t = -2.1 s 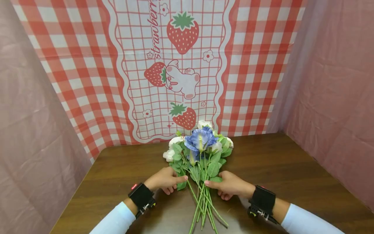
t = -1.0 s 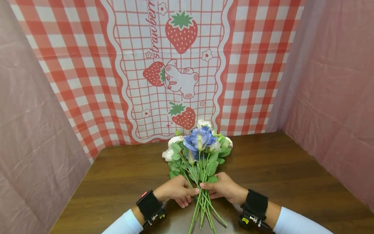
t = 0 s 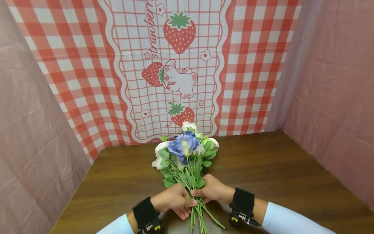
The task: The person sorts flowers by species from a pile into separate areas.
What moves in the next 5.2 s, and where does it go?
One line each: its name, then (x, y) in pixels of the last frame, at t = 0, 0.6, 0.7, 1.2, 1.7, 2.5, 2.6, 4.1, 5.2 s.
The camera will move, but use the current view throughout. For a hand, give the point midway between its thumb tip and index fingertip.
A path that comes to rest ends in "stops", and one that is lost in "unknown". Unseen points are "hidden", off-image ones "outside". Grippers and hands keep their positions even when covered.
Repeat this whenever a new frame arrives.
bunch of artificial flowers: (187, 166) (173, 169) (171, 170) (163, 170) (154, 169) (145, 168) (146, 167) (131, 170) (132, 171)
left hand: (198, 206) (184, 210) (182, 211) (172, 210) (162, 208) (157, 203) (156, 202) (134, 201) (130, 190)
right hand: (195, 192) (184, 197) (183, 197) (173, 198) (161, 197) (156, 195) (156, 195) (188, 181) (200, 161)

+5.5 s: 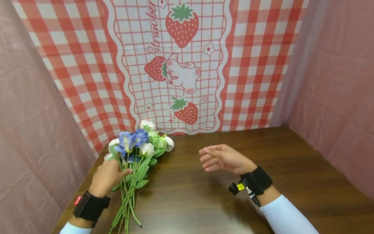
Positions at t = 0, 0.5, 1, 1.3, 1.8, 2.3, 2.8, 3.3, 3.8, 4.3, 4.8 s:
short-stemmed blue iris: (127, 153) (127, 154) (122, 147) (120, 140) (138, 126) (183, 122) (204, 133) (206, 137) (206, 137) (205, 137) (202, 135)
left hand: (131, 174) (132, 172) (129, 165) (128, 159) (146, 145) (186, 141) (208, 150) (212, 157) (213, 155) (212, 157) (210, 154)
right hand: (206, 152) (208, 149) (211, 147) (212, 147) (213, 146) (210, 145) stops

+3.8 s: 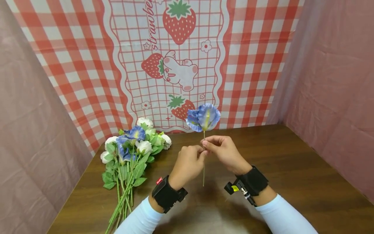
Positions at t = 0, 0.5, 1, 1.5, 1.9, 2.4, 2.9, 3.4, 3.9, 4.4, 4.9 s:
short-stemmed blue iris: (204, 135) (203, 135) (200, 133) (191, 128) (194, 128) (215, 117) (253, 119) (272, 129) (281, 138) (281, 144) (282, 145)
left hand: (211, 152) (210, 155) (208, 151) (200, 142) (203, 143) (189, 141) (162, 141) (143, 153) (135, 163) (137, 164) (133, 161)
right hand: (206, 142) (205, 142) (206, 142) (200, 150) (202, 148) (223, 136) (259, 135) (281, 144) (289, 150) (289, 152) (294, 152)

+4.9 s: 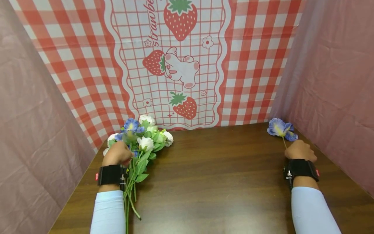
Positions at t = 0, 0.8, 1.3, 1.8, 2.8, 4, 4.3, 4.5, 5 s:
long-stemmed blue iris: (130, 139) (108, 133) (82, 125) (113, 118) (176, 133) (203, 146) stops
left hand: (135, 158) (116, 143) (97, 128) (126, 121) (183, 133) (209, 150) (211, 155) (213, 162) (213, 163)
right hand: (296, 150) (299, 143) (293, 137) (288, 126) (237, 125) (205, 142) stops

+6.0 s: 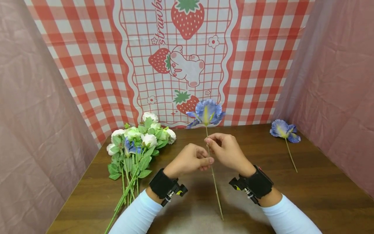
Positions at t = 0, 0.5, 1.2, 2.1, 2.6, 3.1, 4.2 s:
long-stemmed blue iris: (209, 145) (208, 145) (205, 145) (212, 139) (237, 125) (259, 121) (286, 127)
left hand: (215, 162) (215, 162) (212, 160) (211, 155) (194, 142) (165, 132) (146, 158)
right hand: (209, 141) (209, 140) (207, 145) (215, 139) (238, 125) (261, 119) (290, 128)

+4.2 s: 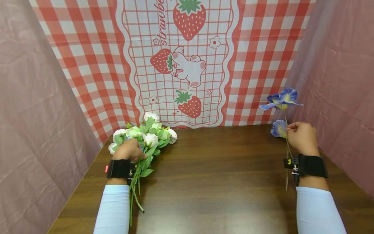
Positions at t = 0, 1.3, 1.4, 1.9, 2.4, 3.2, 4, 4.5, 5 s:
long-stemmed blue iris: (287, 127) (290, 147) stops
white rose with leafy stem: (146, 158) (146, 158) (146, 158) (145, 156) (143, 155) (140, 143) (151, 138) (164, 137) (176, 139)
left hand: (147, 158) (145, 160) (145, 160) (142, 159) (139, 156) (141, 136) (154, 126) (166, 125) (177, 127)
right hand: (291, 128) (296, 148) (296, 149) (297, 149) (296, 145) (295, 134) (285, 125) (264, 120) (232, 126)

